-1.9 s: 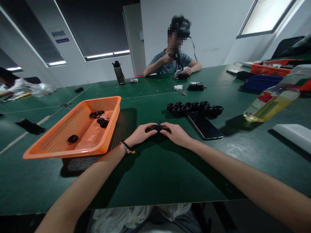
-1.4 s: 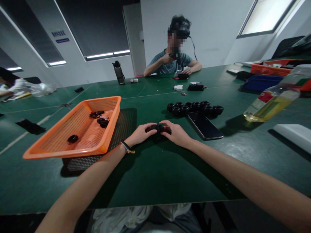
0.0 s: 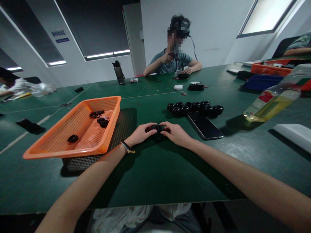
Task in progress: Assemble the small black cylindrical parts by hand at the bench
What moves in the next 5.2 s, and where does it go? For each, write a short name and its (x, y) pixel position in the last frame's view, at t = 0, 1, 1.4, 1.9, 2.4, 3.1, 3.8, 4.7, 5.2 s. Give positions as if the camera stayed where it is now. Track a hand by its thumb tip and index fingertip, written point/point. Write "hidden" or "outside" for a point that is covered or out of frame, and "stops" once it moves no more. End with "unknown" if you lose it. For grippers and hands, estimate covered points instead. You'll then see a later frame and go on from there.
left hand: (156, 131)/(158, 126) (157, 132)/(158, 125) (157, 132)/(158, 125) (157, 131)/(159, 126) (157, 132)/(159, 125) (159, 140)/(162, 131) (158, 132)/(160, 127) (159, 134)/(159, 129) (157, 132)/(158, 130)
right hand: (162, 133)/(158, 127) (161, 131)/(158, 128) (161, 131)/(159, 128) (161, 133)/(159, 128) (161, 133)/(159, 129) (163, 127)/(165, 134) (160, 135)/(158, 128) stops

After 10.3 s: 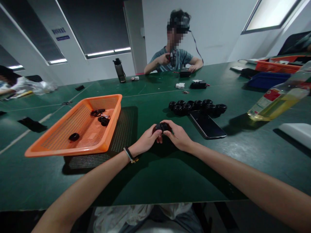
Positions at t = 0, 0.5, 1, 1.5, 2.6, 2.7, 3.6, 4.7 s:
left hand: (163, 129)/(161, 132) (162, 131)/(162, 127) (161, 132)/(161, 126) (162, 129)/(162, 131) (158, 127)/(160, 131) (159, 127)/(161, 132) (164, 135)/(162, 128) (162, 131)/(162, 131)

